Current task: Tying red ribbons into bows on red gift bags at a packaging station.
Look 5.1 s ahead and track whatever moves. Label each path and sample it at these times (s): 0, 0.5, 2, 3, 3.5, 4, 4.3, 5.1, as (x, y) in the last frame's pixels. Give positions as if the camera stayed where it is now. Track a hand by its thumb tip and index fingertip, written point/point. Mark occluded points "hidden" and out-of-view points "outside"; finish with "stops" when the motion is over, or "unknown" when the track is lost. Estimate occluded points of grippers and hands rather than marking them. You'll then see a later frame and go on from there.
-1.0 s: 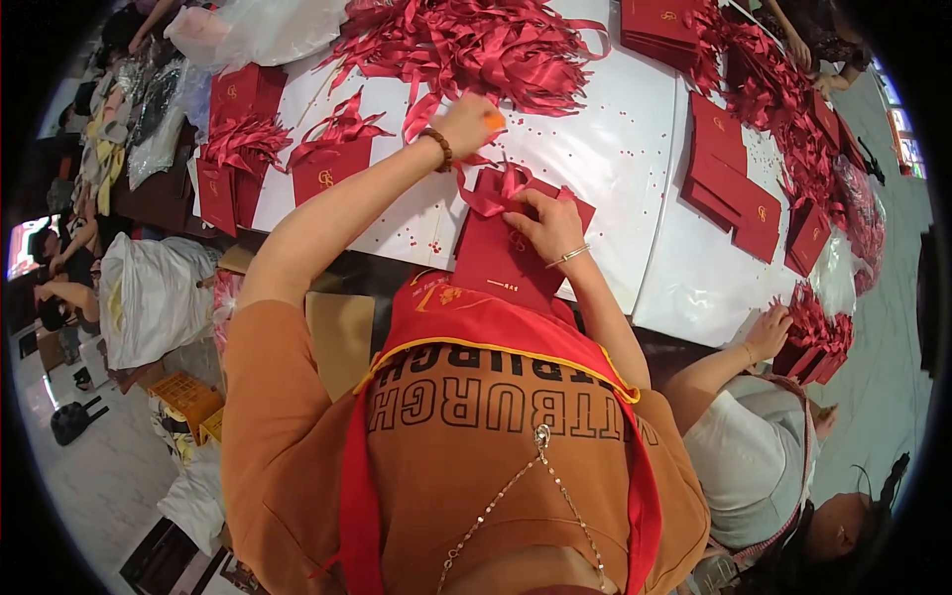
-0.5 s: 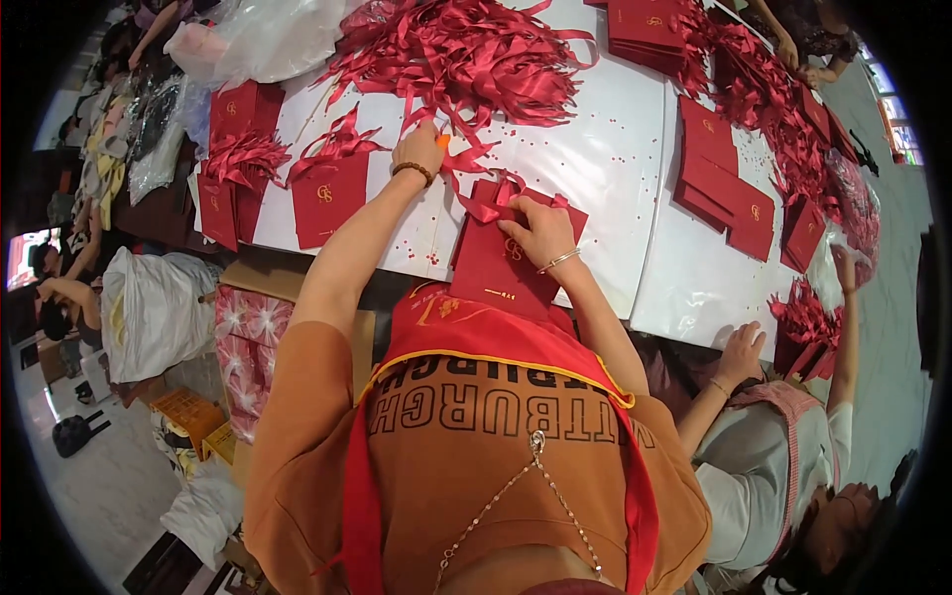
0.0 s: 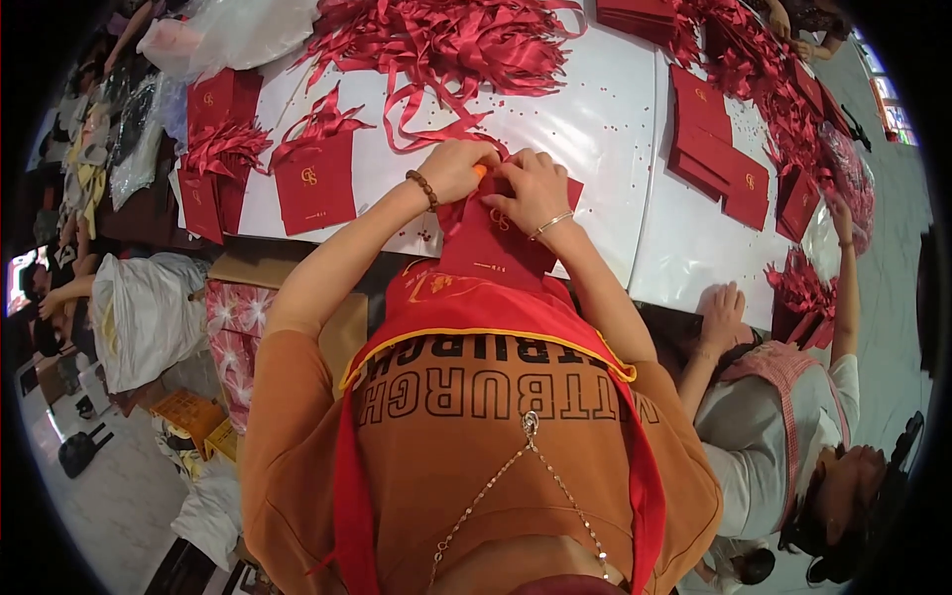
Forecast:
red gift bag with gold logo: (495, 231) (501, 230) (503, 237) (492, 242) (484, 232) (473, 232) stops
red satin ribbon: (464, 134) (487, 205) hidden hidden hidden (469, 222) (478, 222) (472, 232)
left hand: (480, 164)/(492, 159) (490, 161)/(501, 157) (512, 195)/(510, 190) (506, 200)/(509, 193) (507, 190)/(503, 182) (501, 187)/(492, 194) (503, 165)/(493, 173) (462, 144)/(471, 115)
right hand: (493, 196)/(501, 175) (542, 211)/(547, 201) (529, 206)/(529, 193) (522, 206)/(525, 185) (519, 205)/(519, 186) (511, 205)/(511, 188) (514, 207)/(517, 190) (517, 208)/(518, 189)

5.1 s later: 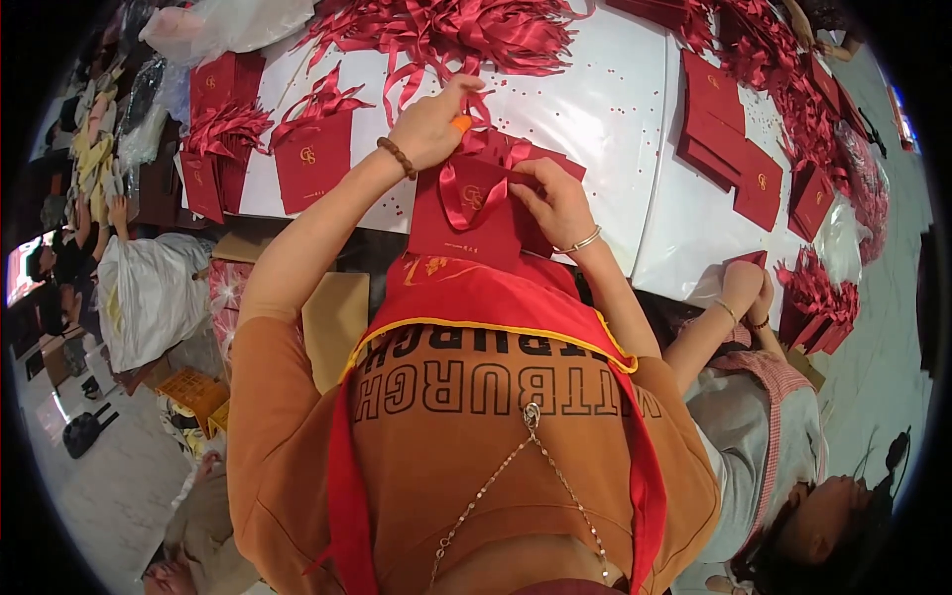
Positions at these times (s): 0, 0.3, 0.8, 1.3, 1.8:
red gift bag with gold logo: (467, 211) (470, 208) (461, 215) (464, 205) (455, 188)
red satin ribbon: (470, 213) (470, 208) (455, 212) (474, 139) (459, 128)
left hand: (461, 122)/(472, 93) (446, 119)/(452, 93) (505, 148)/(482, 157) (463, 65)/(458, 64) (432, 168)/(402, 133)
right hand: (517, 189)/(518, 168) (520, 188)/(521, 168) (510, 188)/(509, 166) (506, 189)/(510, 158) (480, 144)/(497, 117)

